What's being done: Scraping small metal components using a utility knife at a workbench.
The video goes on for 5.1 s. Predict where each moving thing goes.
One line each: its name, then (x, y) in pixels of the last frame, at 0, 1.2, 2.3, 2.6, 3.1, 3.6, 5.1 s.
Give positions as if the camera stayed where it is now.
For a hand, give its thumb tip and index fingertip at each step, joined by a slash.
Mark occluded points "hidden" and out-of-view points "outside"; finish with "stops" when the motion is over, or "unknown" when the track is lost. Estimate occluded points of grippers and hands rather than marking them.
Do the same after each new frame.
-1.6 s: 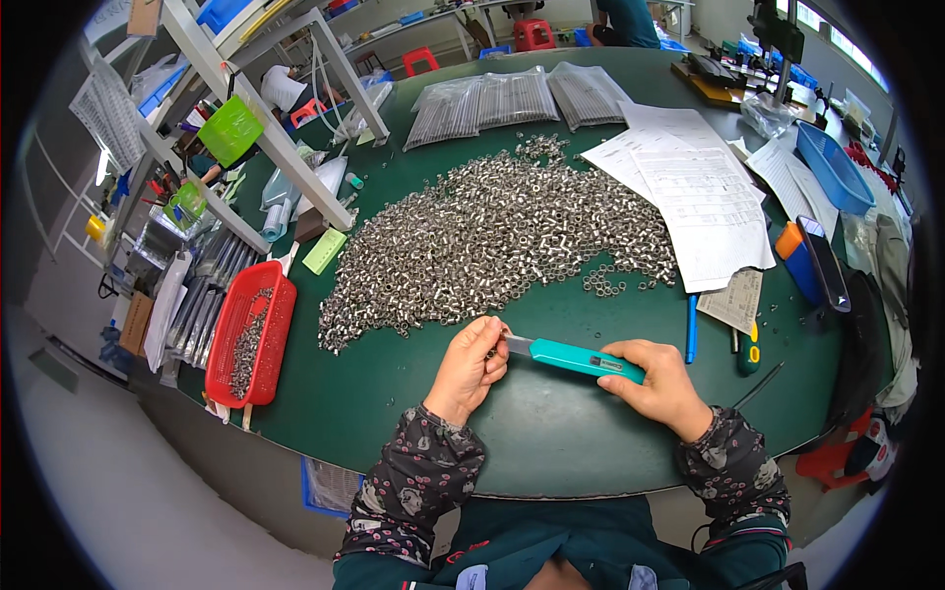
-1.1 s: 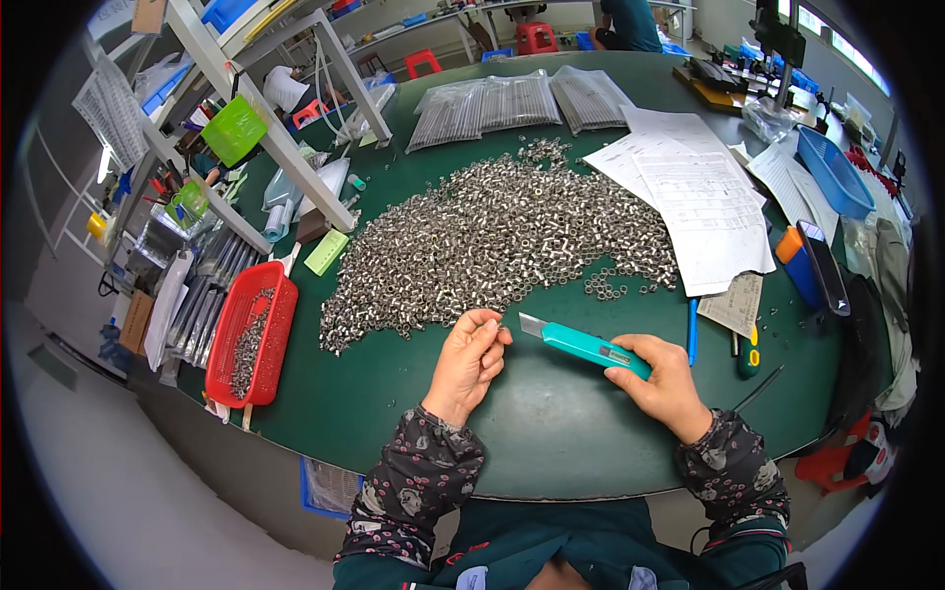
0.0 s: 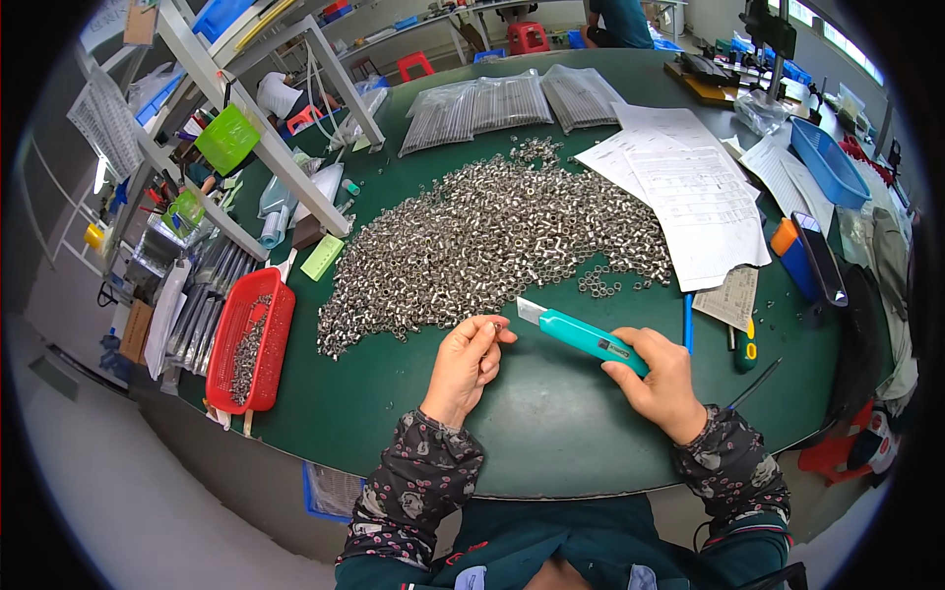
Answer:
teal utility knife: (586, 338) (596, 329) (577, 352) (574, 357) (572, 352) (629, 288) (574, 355)
right hand: (611, 364)/(620, 339) (617, 358)/(628, 335) (600, 378)/(604, 355) (599, 379)/(599, 360) (602, 375)/(610, 349) (646, 325)/(660, 300) (599, 379)/(602, 357)

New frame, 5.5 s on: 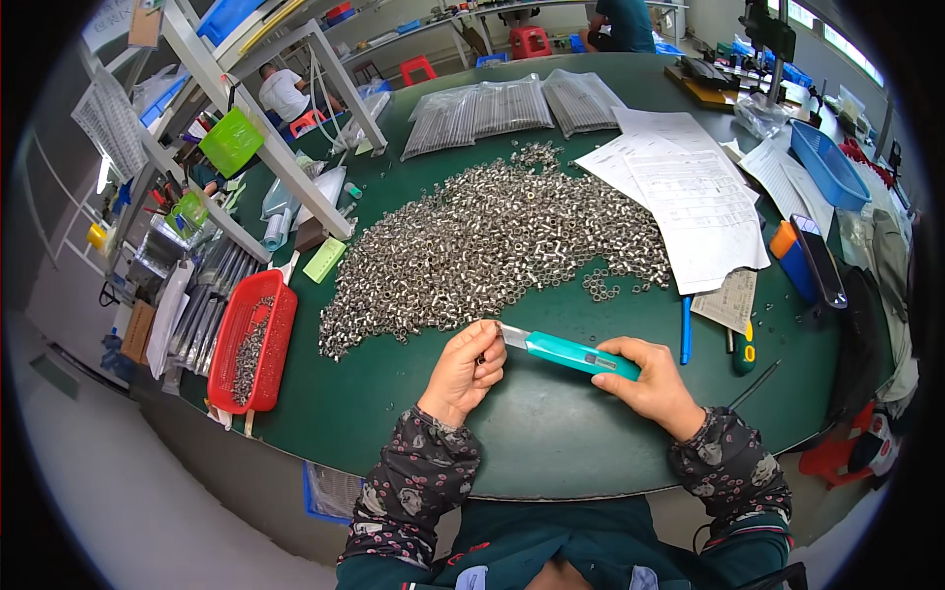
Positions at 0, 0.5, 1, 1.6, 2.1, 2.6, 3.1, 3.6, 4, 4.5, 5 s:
teal utility knife: (573, 354) (587, 342) (579, 352) (574, 359) (574, 361) (582, 343) (580, 347) (574, 356) (577, 360) (587, 339) (577, 353)
handful of small metal rings: (493, 327) (494, 332) (495, 329) (496, 333) (500, 337) (485, 347) (494, 330) (490, 334) (488, 342) (494, 332) (496, 330)
left hand: (488, 325)/(498, 331) (493, 330)/(498, 326) (494, 331)/(496, 319) (494, 332)/(497, 323) (498, 336)/(499, 332) (486, 327)/(494, 323) (495, 330)/(498, 321) (495, 332)/(496, 321) (503, 340)/(507, 329) (495, 332)/(501, 323) (493, 329)/(499, 323)
right hand: (597, 382)/(600, 356) (609, 368)/(614, 347) (602, 377)/(607, 355) (598, 382)/(602, 363) (598, 382)/(604, 359) (607, 368)/(615, 344) (604, 372)/(611, 346) (600, 379)/(606, 356) (600, 384)/(605, 366) (609, 365)/(620, 340) (601, 377)/(607, 354)

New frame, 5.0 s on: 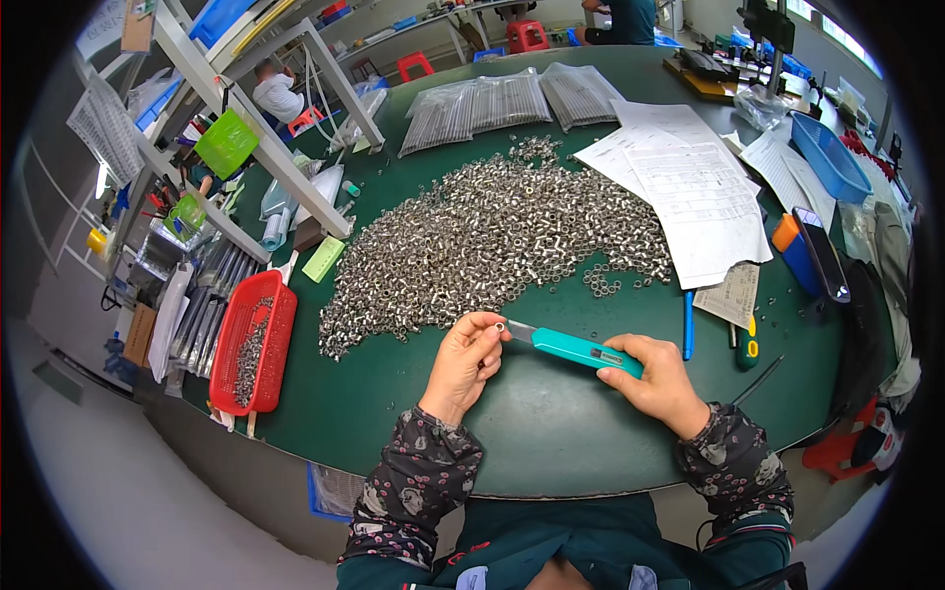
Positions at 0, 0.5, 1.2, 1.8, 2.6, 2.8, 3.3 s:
handful of small metal rings: (496, 327) (499, 338) (501, 342) (499, 345) (504, 358) (506, 355) (495, 332)
left hand: (493, 327)/(499, 320) (493, 327)/(500, 327) (496, 327)/(505, 336) (494, 327)/(500, 341) (504, 333)/(499, 354) (505, 334)/(500, 354) (486, 324)/(496, 324)
right hand: (603, 374)/(609, 351) (598, 381)/(597, 366) (603, 378)/(604, 358) (600, 381)/(606, 357) (613, 372)/(617, 345) (620, 365)/(621, 341) (610, 369)/(617, 343)

